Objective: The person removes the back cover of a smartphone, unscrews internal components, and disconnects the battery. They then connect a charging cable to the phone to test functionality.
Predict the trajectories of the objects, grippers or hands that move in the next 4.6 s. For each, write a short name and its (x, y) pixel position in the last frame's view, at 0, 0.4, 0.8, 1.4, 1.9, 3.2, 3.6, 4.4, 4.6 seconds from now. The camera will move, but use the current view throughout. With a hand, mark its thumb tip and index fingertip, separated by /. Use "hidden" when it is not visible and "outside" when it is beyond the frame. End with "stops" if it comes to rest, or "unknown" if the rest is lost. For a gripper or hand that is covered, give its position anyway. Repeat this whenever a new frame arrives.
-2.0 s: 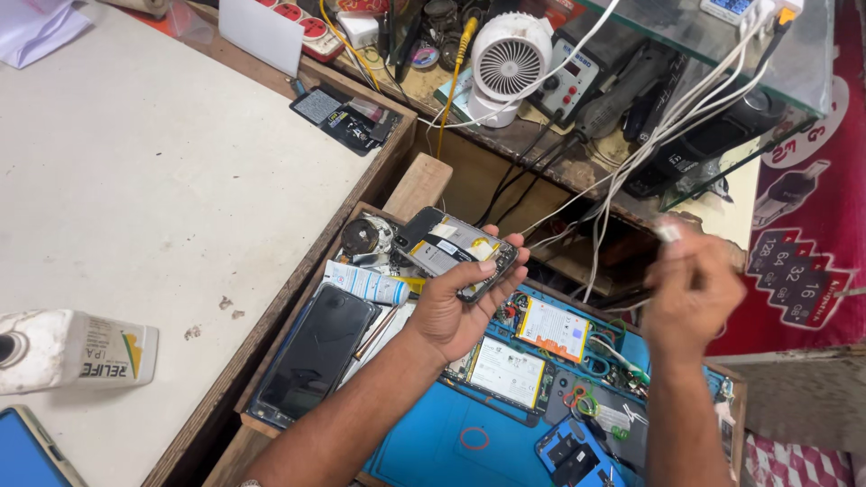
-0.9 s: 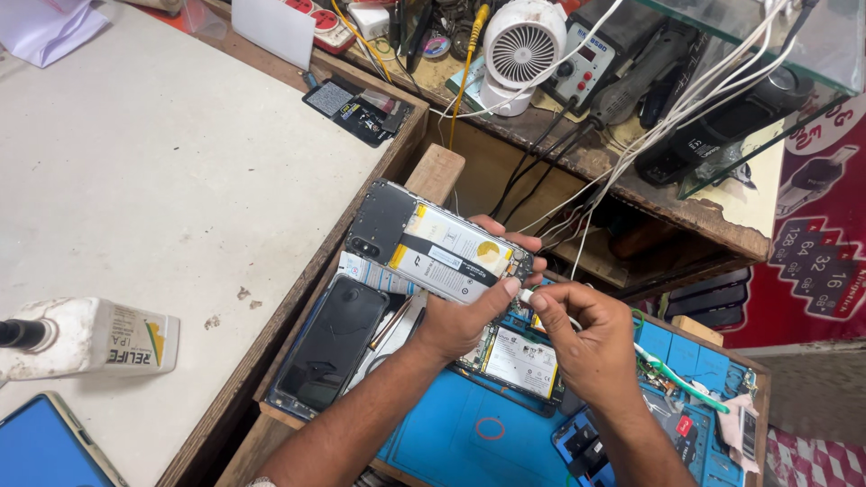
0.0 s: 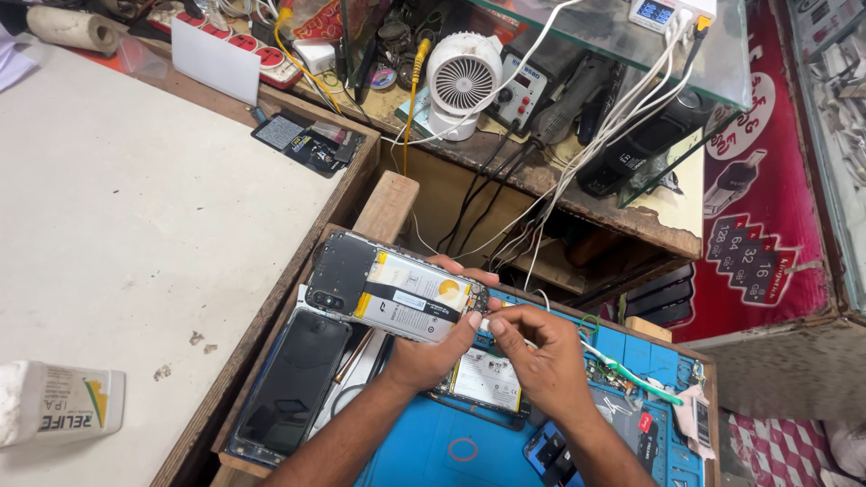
smartphone with exposed battery: (398, 291) (398, 288) (400, 292) (397, 294) (400, 296) (406, 300) (405, 309) stops
white charging cable: (487, 325) (489, 327) (483, 326) (479, 331) (482, 332) (490, 341) (495, 344) (502, 347) (503, 348)
left hand: (474, 316)/(460, 270) (471, 317)/(455, 271) (468, 316)/(451, 273) (465, 321)/(452, 278) (467, 322)/(456, 279) (475, 334)/(460, 285) (477, 339)/(461, 286) (482, 345)/(479, 309) (487, 347)/(483, 309)
right hand: (494, 324)/(489, 324) (488, 344)/(497, 322) (482, 339)/(492, 322) (480, 343)/(488, 333) (483, 343)/(491, 333) (490, 348)/(499, 341) (493, 352)/(501, 340) (500, 355)/(509, 342) (502, 356)/(512, 342)

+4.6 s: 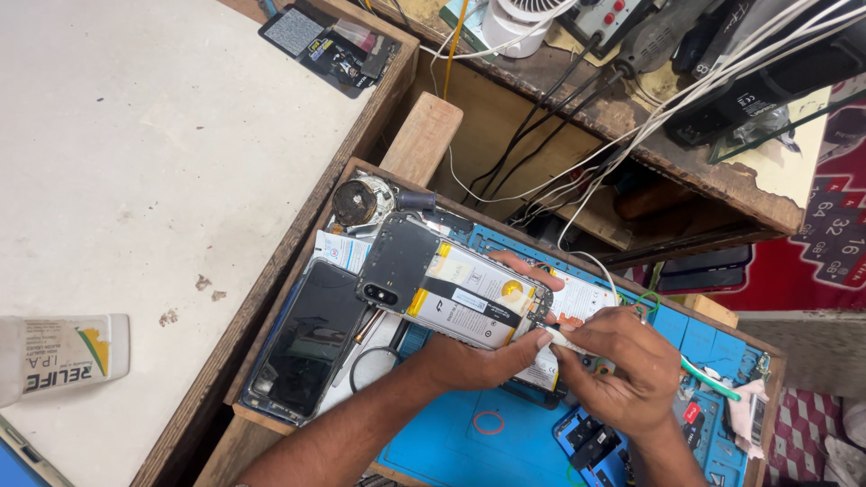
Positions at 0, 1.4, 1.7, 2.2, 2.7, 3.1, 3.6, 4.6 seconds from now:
smartphone with exposed battery: (455, 287) (458, 290) (451, 290) (447, 283) (444, 275) (447, 275) (455, 279) (513, 304)
white charging cable: (559, 338) (562, 338) (554, 337) (548, 333) (538, 327) (538, 330) (542, 335) (535, 405)
left hand: (545, 342)/(548, 298) (552, 353)/(551, 304) (542, 345)/(525, 273) (530, 326)/(518, 265) (521, 317)/(514, 259) (522, 316)/(515, 261) (527, 324)/(524, 268) (531, 382)/(562, 340)
right hand: (556, 347)/(572, 334) (557, 349)/(577, 333) (552, 348)/(570, 333) (548, 342)/(563, 326) (538, 339)/(552, 326) (539, 340)/(548, 323) (554, 336)/(563, 318) (515, 284)/(509, 224)

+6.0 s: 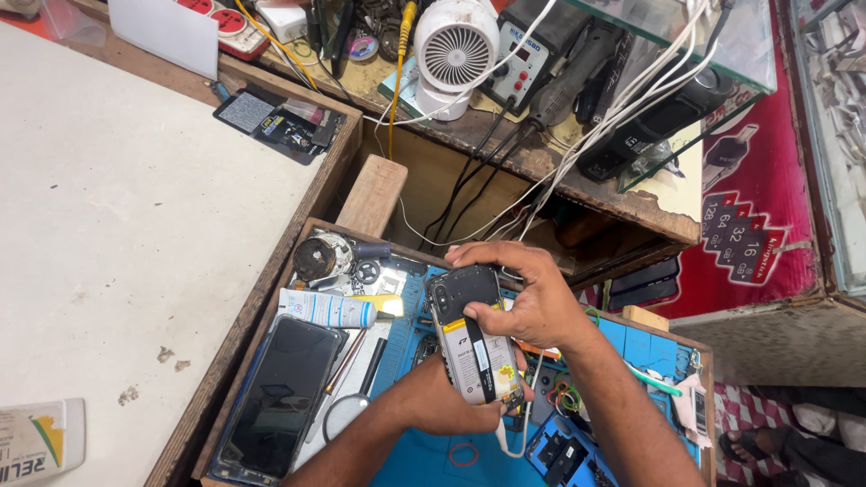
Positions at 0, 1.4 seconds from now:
smartphone with exposed battery: (472, 335) (438, 308)
white charging cable: (502, 433) (510, 362)
left hand: (497, 408)/(519, 367) (495, 357)/(500, 319)
right hand: (473, 313)/(461, 265) (495, 397)/(511, 355)

